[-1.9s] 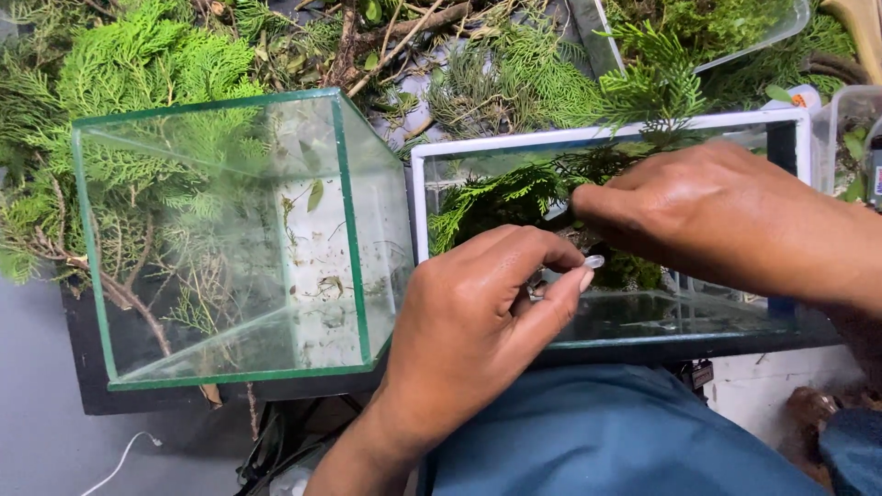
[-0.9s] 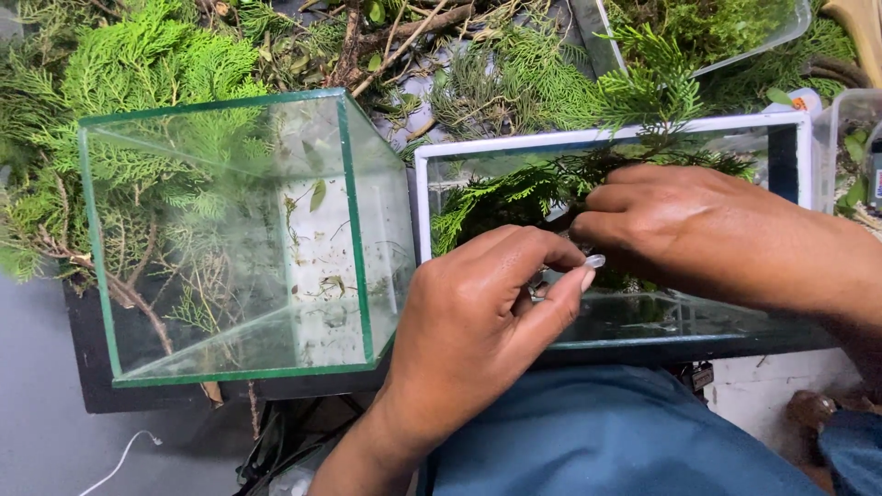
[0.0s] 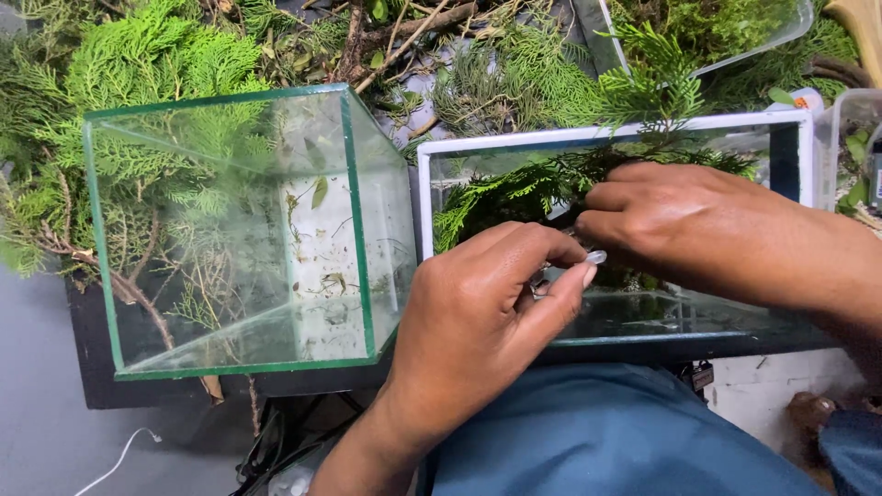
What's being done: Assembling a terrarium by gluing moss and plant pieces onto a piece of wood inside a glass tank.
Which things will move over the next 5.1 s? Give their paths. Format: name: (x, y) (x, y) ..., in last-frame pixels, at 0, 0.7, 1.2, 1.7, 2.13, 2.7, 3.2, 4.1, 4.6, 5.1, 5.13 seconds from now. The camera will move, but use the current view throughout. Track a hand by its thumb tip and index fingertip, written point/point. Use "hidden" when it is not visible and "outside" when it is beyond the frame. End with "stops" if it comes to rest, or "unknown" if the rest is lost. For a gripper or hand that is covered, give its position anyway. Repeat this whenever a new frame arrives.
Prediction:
right hand: (611, 265)/(622, 261) (606, 255)/(617, 258) (608, 252)/(614, 259) (624, 267)/(609, 260) (614, 268)/(607, 262) (614, 267)/(605, 260) (625, 260)/(626, 265) (670, 261)/(625, 247) (770, 253)/(711, 228) (709, 234)/(692, 195) (710, 234)/(693, 200)

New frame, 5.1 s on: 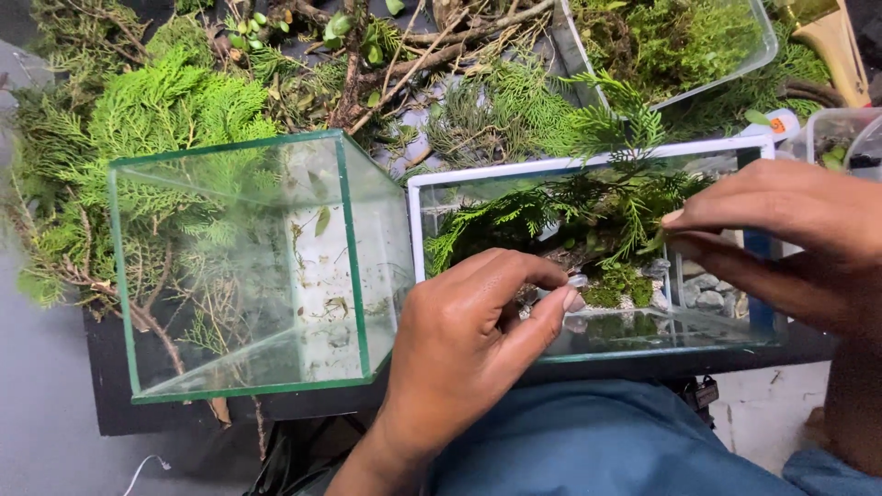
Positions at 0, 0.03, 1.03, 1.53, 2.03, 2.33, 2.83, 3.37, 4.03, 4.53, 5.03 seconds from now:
small glue tube with clear nozzle: (572, 284) (572, 283) (574, 279) (574, 278) (572, 278) (573, 279) (573, 279) (572, 280) (572, 279) (581, 286) (582, 301)
small green leaf: (653, 241) (652, 242) (848, 144) (846, 174) (797, 171) (807, 165) (809, 176) (772, 178) (796, 195) (771, 85) hidden
right hand: (682, 253)/(663, 218) (683, 253)/(664, 222) (869, 159)/(852, 138) (868, 150)/(842, 162) (819, 157)/(790, 152) (840, 138)/(810, 132) (842, 158)/(820, 148) (808, 156)/(794, 138) (847, 160)/(844, 125) (849, 93)/(832, 70) (855, 225)/(835, 219)

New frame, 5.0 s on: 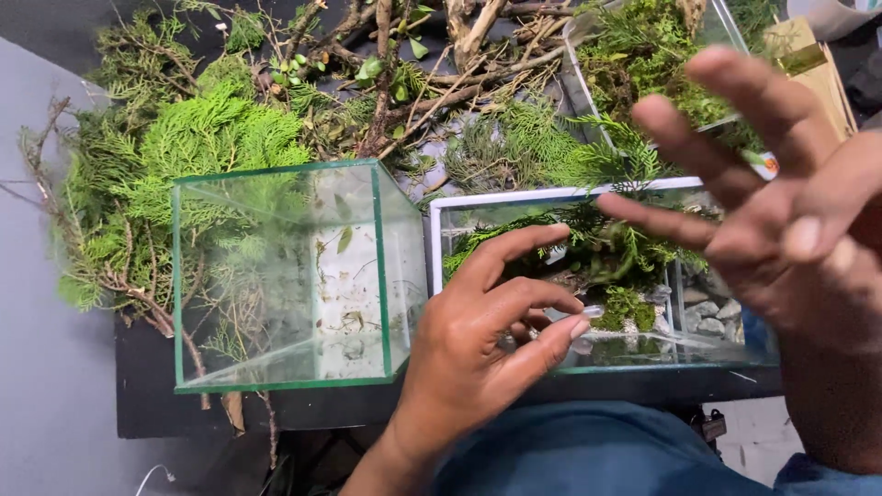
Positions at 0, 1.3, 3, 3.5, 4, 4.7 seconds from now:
small glue tube with clear nozzle: (586, 314) (580, 303) (579, 314) (571, 311) stops
left hand: (578, 322)/(575, 313) (577, 314)/(570, 301) (578, 324)/(568, 316) (569, 321)/(558, 316) stops
right hand: (807, 250)/(794, 245) (694, 338)/(664, 357) (827, 119)/(826, 95) unknown

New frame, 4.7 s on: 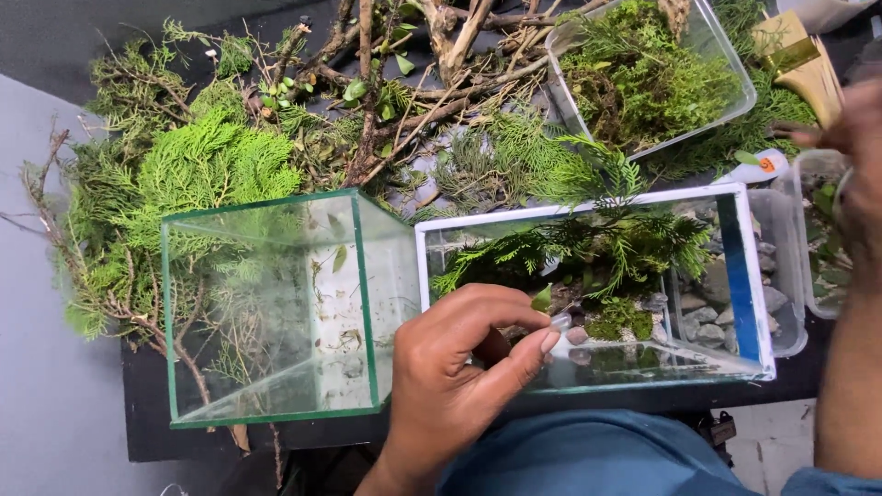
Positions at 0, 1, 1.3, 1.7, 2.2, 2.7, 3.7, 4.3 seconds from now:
small glue tube with clear nozzle: (557, 322) (543, 330) (544, 319) (551, 320) (550, 320) (531, 308) stops
small green leaf: (542, 298) (527, 299) (536, 305) (542, 307) (592, 277) (582, 281) hidden hidden
left hand: (552, 331)/(543, 330) (543, 338)/(534, 331) (539, 334)/(538, 326) (544, 338)/(539, 327) (546, 336)/(542, 327) (524, 324)/(519, 314) stops
right hand: (850, 92)/(823, 123) (547, 320)/(536, 305) (591, 253)/(590, 231) (569, 337)/(555, 293) (597, 301)/(607, 289) (606, 306)/(591, 289) (596, 304)/(583, 304) (605, 301)/(591, 303)

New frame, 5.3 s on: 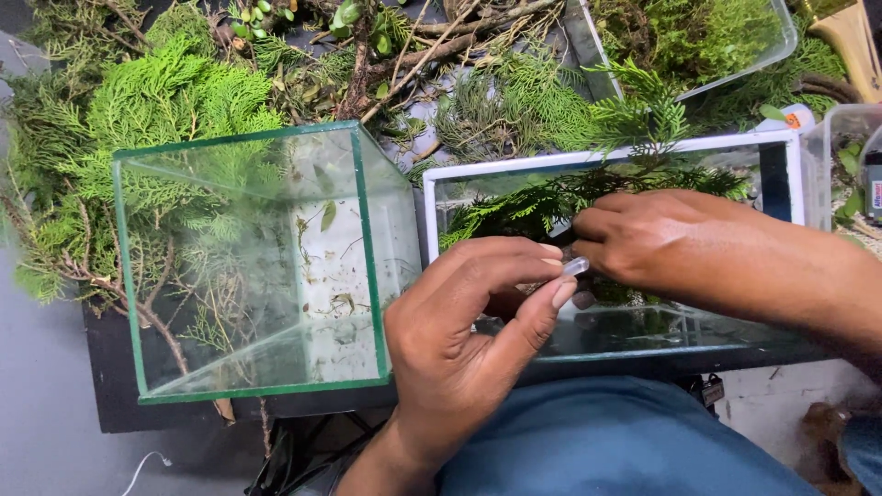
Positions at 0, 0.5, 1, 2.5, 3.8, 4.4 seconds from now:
right hand: (613, 278)/(606, 278) (620, 277)/(599, 273) (615, 284)/(605, 283) (638, 275)/(631, 276) (699, 262)/(643, 250) (602, 292)/(581, 253)

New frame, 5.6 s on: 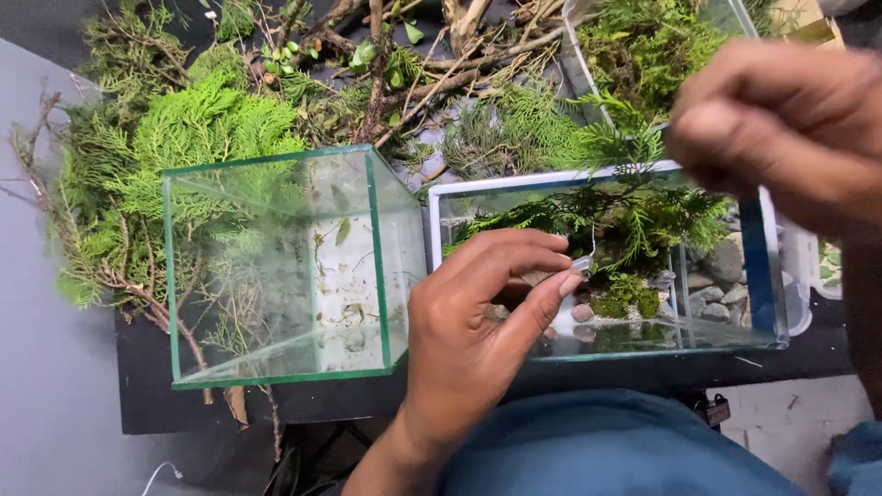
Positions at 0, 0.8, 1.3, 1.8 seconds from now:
small glue tube with clear nozzle: (579, 265) (624, 241) (568, 284) (458, 238)
left hand: (571, 277)/(569, 268) (612, 260)/(608, 243) (558, 307)/(556, 293) (453, 256)/(444, 236)
right hand: (700, 117)/(693, 154) (686, 255)/(673, 241) unknown

